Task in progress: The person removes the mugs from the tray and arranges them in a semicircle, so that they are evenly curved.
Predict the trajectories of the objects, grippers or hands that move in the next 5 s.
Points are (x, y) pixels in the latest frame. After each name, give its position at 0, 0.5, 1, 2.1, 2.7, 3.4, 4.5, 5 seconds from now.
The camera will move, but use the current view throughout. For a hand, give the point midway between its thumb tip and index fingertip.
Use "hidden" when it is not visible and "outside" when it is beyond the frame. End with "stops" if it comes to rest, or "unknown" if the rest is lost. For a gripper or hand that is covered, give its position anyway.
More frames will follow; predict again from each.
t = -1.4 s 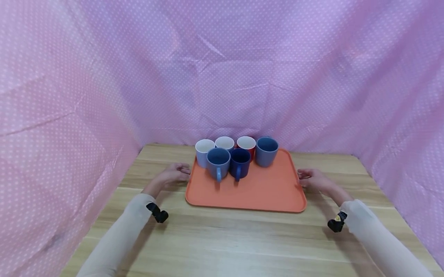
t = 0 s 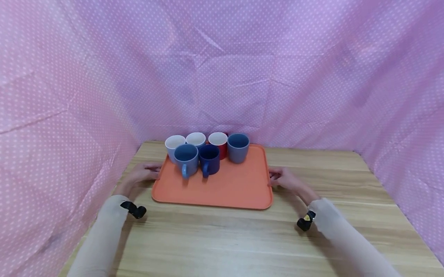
orange plastic tray: (214, 176) (199, 175) (189, 174) (185, 174) stops
navy blue mug: (210, 159) (193, 158) (184, 158) stops
gray-blue mug: (187, 159) (170, 158) (159, 158) stops
gray-blue mug: (238, 148) (223, 146) (212, 146) (210, 145) stops
right hand: (267, 179) (249, 179) (239, 180) (235, 176) (236, 175) (236, 168) (177, 169) (172, 171)

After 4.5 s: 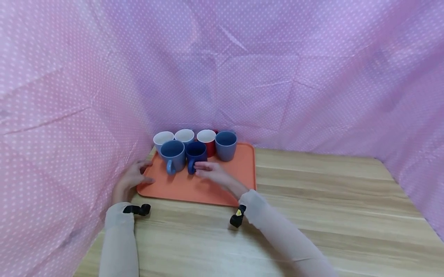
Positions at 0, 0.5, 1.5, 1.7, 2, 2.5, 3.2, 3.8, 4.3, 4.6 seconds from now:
navy blue mug: (196, 155) (196, 155) (198, 163) (199, 164) (202, 166) (208, 169) (214, 174) (227, 170) (244, 157) (254, 151)
right hand: (193, 169) (188, 171) (204, 175) (208, 175) (212, 176) (219, 180) (225, 183) (240, 181) (258, 167) (266, 161)

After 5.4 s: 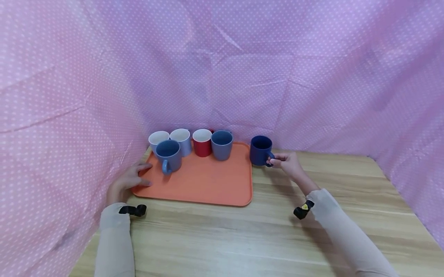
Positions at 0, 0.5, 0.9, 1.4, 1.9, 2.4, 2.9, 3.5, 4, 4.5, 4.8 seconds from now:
right hand: (270, 160) (271, 160) (271, 161) (270, 161) (267, 160) (267, 162) (270, 162) (272, 151) (243, 146) (203, 158) (187, 166)

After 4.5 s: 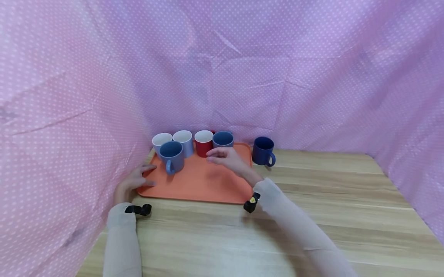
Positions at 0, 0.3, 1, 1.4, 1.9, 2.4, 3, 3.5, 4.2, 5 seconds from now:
gray-blue mug: (171, 157) (171, 157) (171, 157) (172, 157) (170, 160) (177, 165) (189, 169) (197, 171) (232, 153) (290, 139)
right hand: (205, 157) (190, 165) (172, 172) (166, 173) (173, 173) (189, 172) (201, 173) (211, 175) (247, 161) (306, 147)

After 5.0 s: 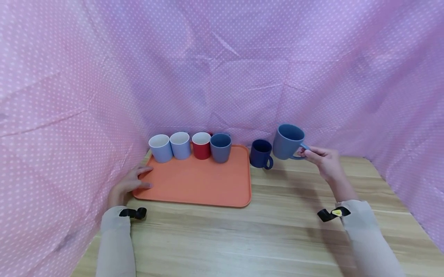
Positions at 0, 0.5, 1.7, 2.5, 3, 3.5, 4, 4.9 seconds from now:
gray-blue mug: (288, 142) (294, 149) (284, 155) stops
right hand: (304, 151) (308, 156) (291, 166) (283, 165) (280, 167) (279, 167) (286, 158) (235, 135)

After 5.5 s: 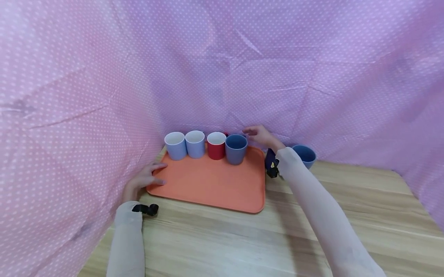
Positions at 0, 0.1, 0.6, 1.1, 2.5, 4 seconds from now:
gray-blue mug: (236, 149) (236, 149) (236, 149) (234, 152) (234, 158) (247, 151)
right hand: (245, 134) (245, 134) (241, 138) (244, 150) (239, 170) (259, 162)

